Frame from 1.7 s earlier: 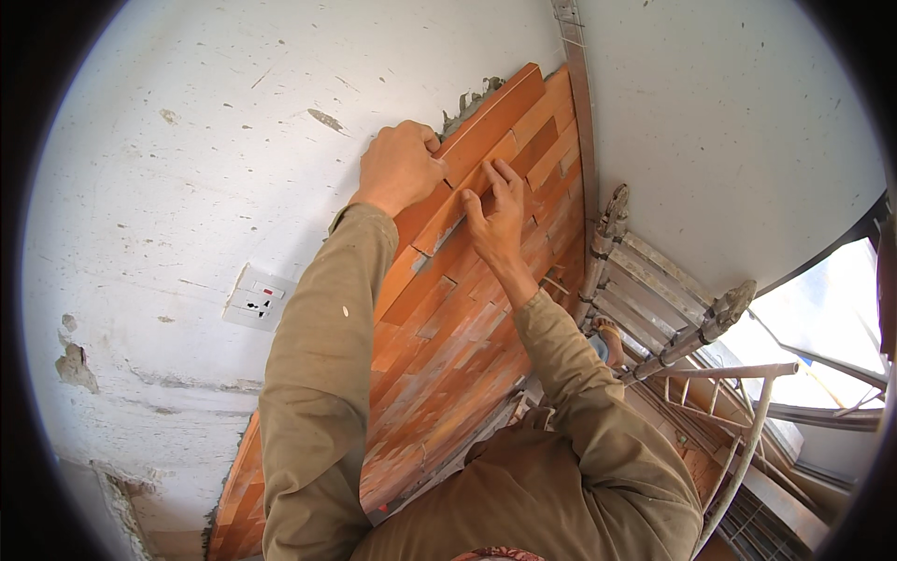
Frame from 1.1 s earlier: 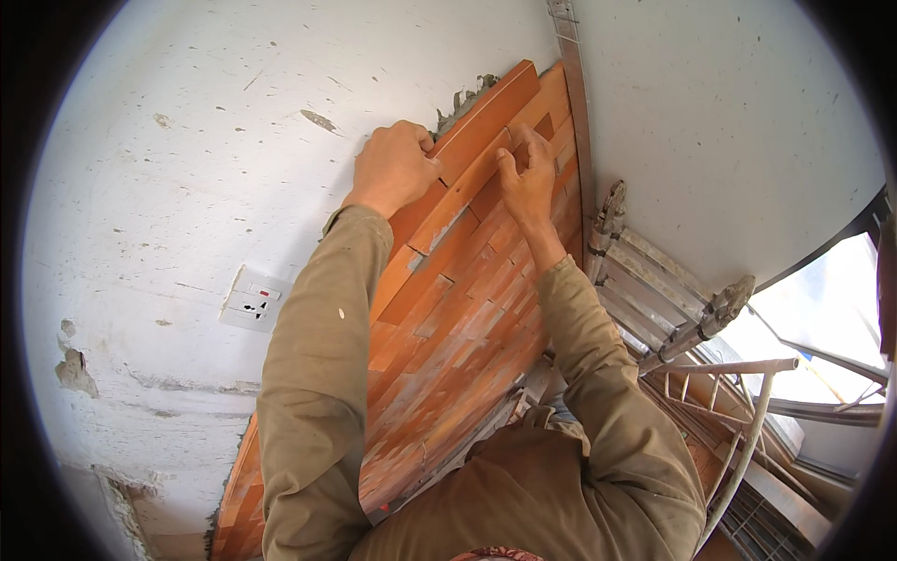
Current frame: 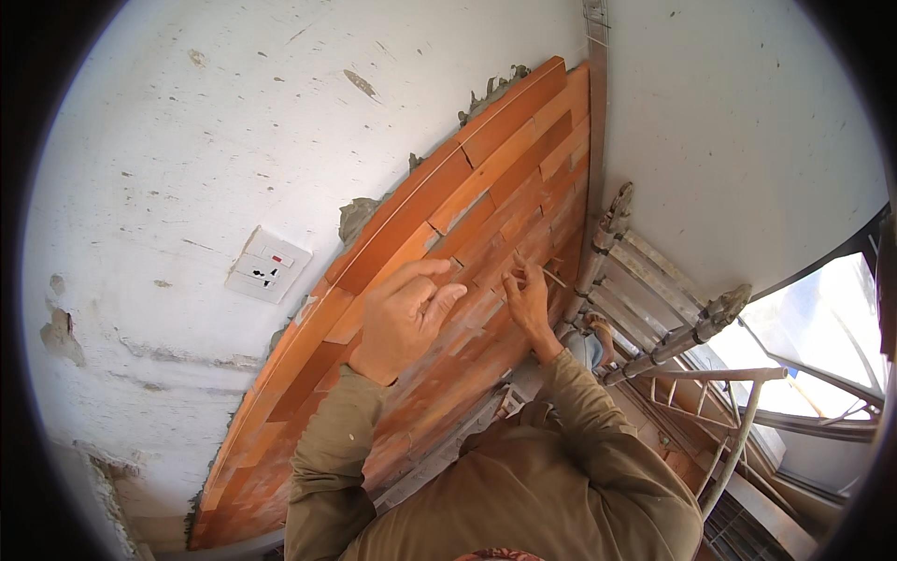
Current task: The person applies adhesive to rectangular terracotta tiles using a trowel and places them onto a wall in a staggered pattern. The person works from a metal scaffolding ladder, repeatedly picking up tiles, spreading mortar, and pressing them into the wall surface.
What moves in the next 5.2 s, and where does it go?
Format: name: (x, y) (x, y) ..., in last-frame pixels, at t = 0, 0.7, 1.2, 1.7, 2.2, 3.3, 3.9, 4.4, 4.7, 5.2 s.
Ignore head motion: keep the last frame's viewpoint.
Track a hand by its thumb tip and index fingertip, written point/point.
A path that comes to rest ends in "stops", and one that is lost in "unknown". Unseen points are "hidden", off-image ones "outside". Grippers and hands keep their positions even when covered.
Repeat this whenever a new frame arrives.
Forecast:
left hand: (454, 288)/(445, 283) (447, 453)/(450, 453) (457, 462)/(456, 469) (451, 456)/(448, 457) (432, 471)/(427, 468) (443, 462)/(441, 462) (436, 466)/(436, 471) (438, 464)/(438, 462) (440, 460)/(441, 462) (445, 474)/(446, 471)
right hand: (503, 276)/(512, 258) (526, 414)/(534, 400) (558, 392)/(585, 386) (554, 387)/(574, 392) (543, 397)/(560, 391) (493, 214)/(504, 190) (464, 174)/(479, 145) (465, 172)/(481, 138) (469, 176)/(486, 142) (521, 352)/(532, 335)

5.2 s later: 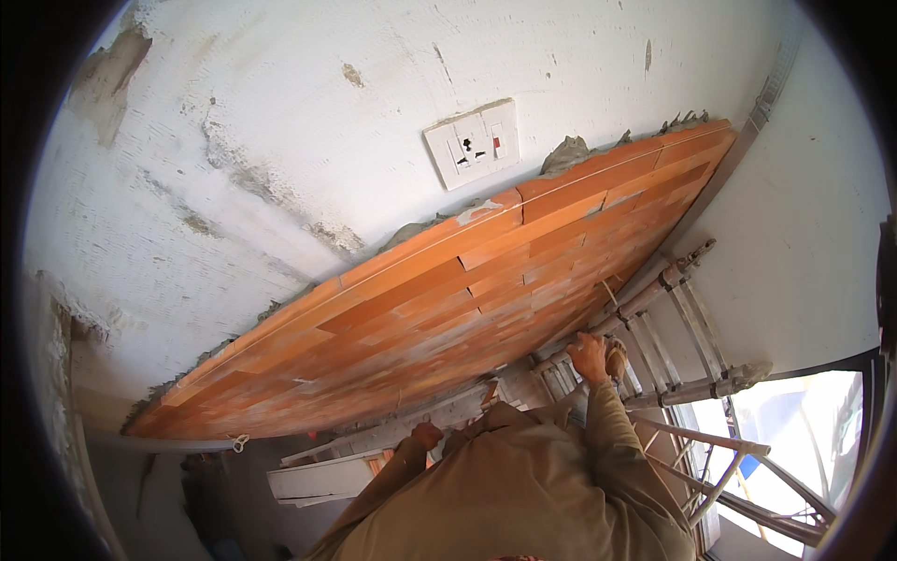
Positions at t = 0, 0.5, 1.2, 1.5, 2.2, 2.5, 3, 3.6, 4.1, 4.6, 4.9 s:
left hand: (435, 443)/(436, 440) (452, 423)/(447, 422) (458, 298)/(446, 268) (481, 301)/(475, 275) (544, 385)/(539, 380) (552, 391)/(549, 378) (572, 382)/(566, 371) (581, 327)/(577, 321) (629, 223)/(635, 202) (653, 141)/(634, 136) (647, 137)/(627, 131)
right hand: (570, 348)/(583, 337) (587, 390)/(589, 394) (582, 391)/(606, 390) (584, 388)/(594, 389) (594, 369)/(608, 370) (613, 376)/(597, 391) (619, 344)/(633, 342) (602, 355)/(618, 353) (596, 359)/(613, 354) (597, 366)/(611, 361) (595, 368)/(612, 363)

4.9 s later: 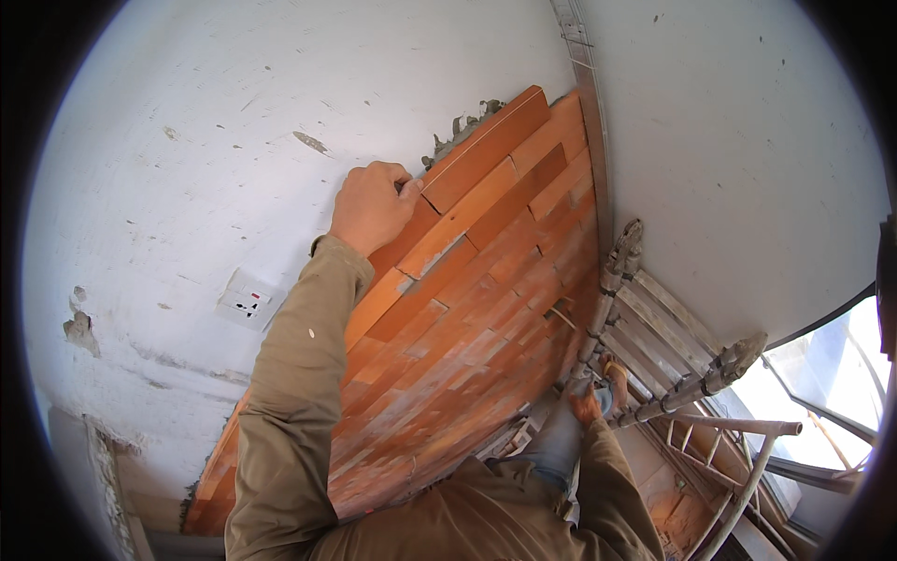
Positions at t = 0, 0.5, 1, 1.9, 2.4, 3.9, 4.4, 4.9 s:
left hand: (417, 184)/(405, 188) (419, 184)/(408, 186) (425, 186)/(411, 187) (426, 197)/(411, 191) stops
right hand: (570, 397)/(593, 383) (568, 394)/(592, 383) (569, 393)/(593, 383) (569, 156)/(572, 146) (548, 112)/(544, 104) (546, 112)/(543, 108) (547, 113)/(543, 109) (551, 105)/(551, 87)

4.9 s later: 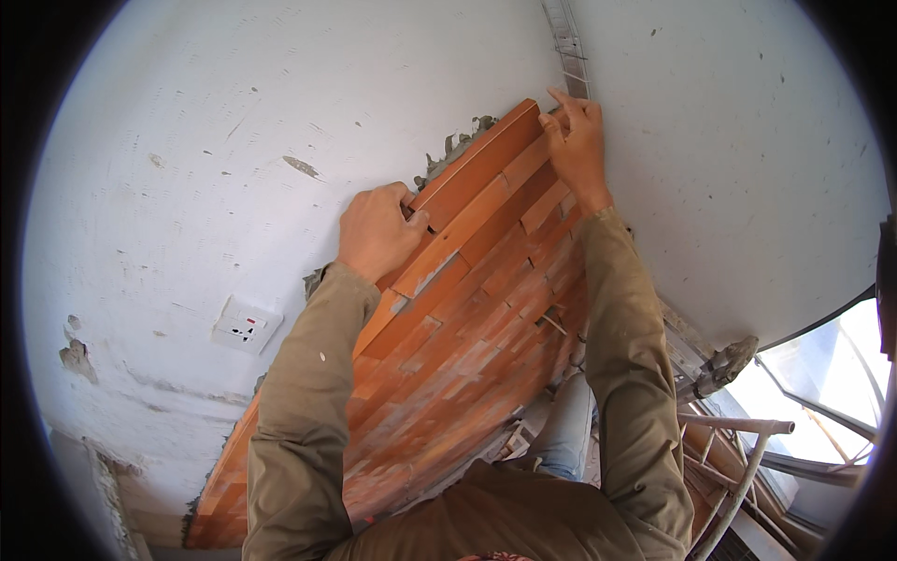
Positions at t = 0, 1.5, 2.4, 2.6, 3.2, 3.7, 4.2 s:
long terracotta tile: (479, 163) (271, 282) stops
left hand: (420, 215)/(407, 212) (283, 416)/(268, 408) (321, 338)/(308, 329) stops
right hand: (544, 118)/(544, 100) (554, 124)/(543, 92) (429, 220)/(407, 211) (430, 211)/(411, 205) stops

